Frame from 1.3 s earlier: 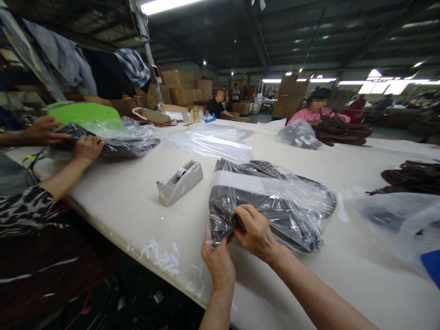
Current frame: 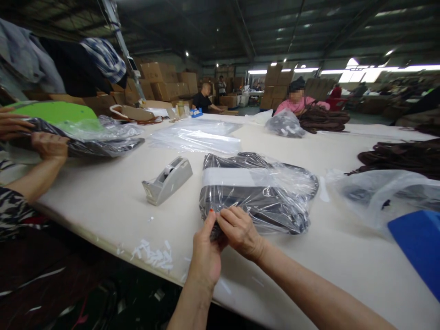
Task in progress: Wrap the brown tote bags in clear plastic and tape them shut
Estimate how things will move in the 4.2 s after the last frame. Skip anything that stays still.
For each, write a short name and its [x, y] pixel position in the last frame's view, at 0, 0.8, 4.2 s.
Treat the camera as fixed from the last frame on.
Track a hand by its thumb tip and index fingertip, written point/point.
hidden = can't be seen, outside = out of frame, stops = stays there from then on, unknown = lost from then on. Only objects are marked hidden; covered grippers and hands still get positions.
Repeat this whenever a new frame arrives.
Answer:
dark tote bag bundle in clear plastic: [254, 194] [264, 198] [293, 209]
left hand: [218, 216]/[222, 215] [220, 222]/[221, 224] [292, 279]/[296, 271]
right hand: [221, 224]/[216, 222] [235, 235]/[226, 224] outside

